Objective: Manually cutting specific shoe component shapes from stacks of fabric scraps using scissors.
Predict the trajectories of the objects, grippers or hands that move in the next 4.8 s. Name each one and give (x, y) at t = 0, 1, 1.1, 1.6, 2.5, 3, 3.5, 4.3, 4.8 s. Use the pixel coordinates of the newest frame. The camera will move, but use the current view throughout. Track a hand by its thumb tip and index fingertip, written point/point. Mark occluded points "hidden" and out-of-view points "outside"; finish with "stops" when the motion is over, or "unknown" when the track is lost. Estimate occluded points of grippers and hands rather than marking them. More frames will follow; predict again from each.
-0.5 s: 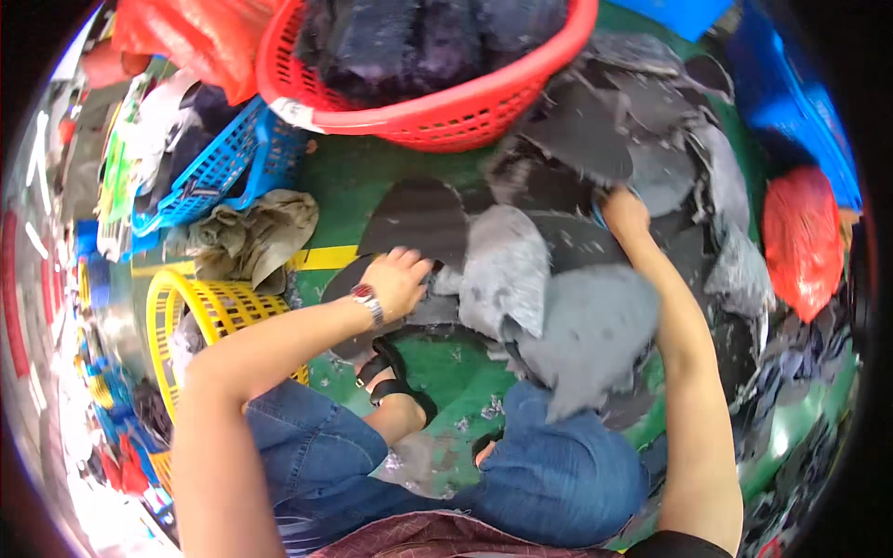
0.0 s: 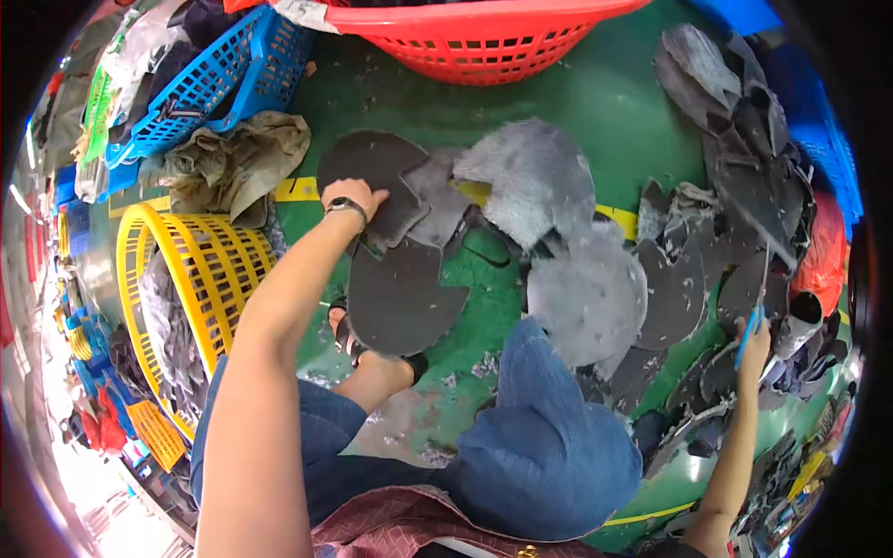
blue-handled scissors: (755, 318) (640, 217) (644, 218) (648, 227) (480, 223) (477, 214) (482, 206) (452, 284) (451, 279)
dark grey fur-backed fabric piece: (374, 174) (377, 223) (374, 214) (391, 185) (405, 172) (423, 172) (430, 168) (380, 261) (375, 262)
left hand: (390, 197)/(365, 181) (408, 268)/(420, 259) (400, 270)/(417, 254) (408, 245)/(420, 231) (425, 204)/(420, 188) (422, 202)/(424, 204) (417, 200)/(431, 198) (380, 227)/(384, 219) (365, 228)/(383, 222)
right hand: (740, 318)/(744, 314) (645, 236)/(656, 214) (644, 234)/(655, 212) (647, 239)/(653, 214) (460, 233)/(473, 229) (444, 230)/(473, 220) (458, 215)/(477, 217) (452, 283)/(447, 316) (444, 281)/(454, 308)

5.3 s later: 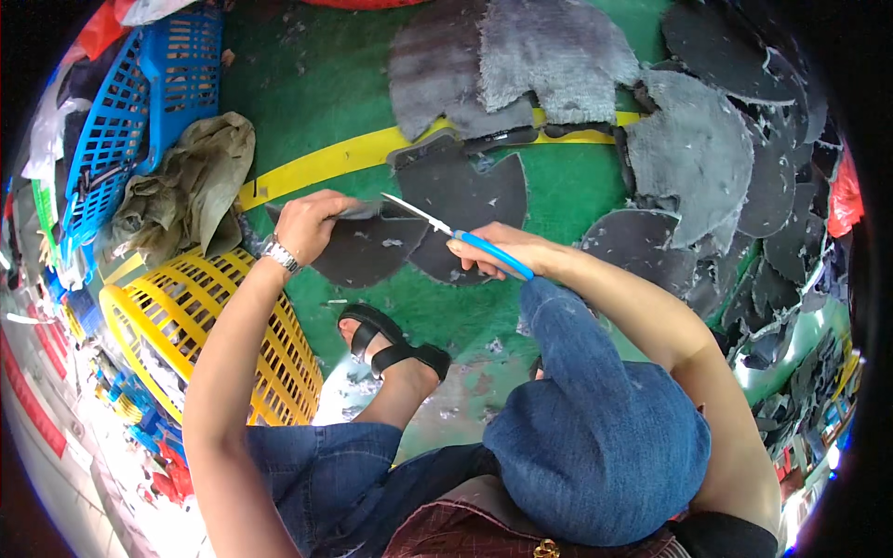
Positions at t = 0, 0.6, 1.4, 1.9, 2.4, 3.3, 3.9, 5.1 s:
blue-handled scissors: (455, 234) (495, 194) (559, 202) (589, 225) (558, 223) (554, 252) (561, 206) (707, 285)
dark grey fur-backed fabric piece: (363, 244) (433, 246) (416, 92) (403, 151) (260, 186) (433, 124) (364, 163) hidden
dark grey notched fabric piece: (460, 199) (480, 189) hidden hidden hidden hidden hidden hidden
left hand: (332, 218)/(353, 203) (426, 190)/(427, 175) (483, 147)/(482, 128) (408, 222)/(417, 192) (252, 223)/(239, 190) (469, 201)/(479, 162) (349, 174)/(325, 135) (400, 248)/(429, 221)
right hand: (451, 244)/(475, 269) (485, 209)/(518, 220) (557, 204)/(552, 235) (583, 229)/(567, 249) (556, 234)/(557, 262) (556, 277)/(559, 277) (562, 218)/(549, 228) (687, 293)/(710, 290)

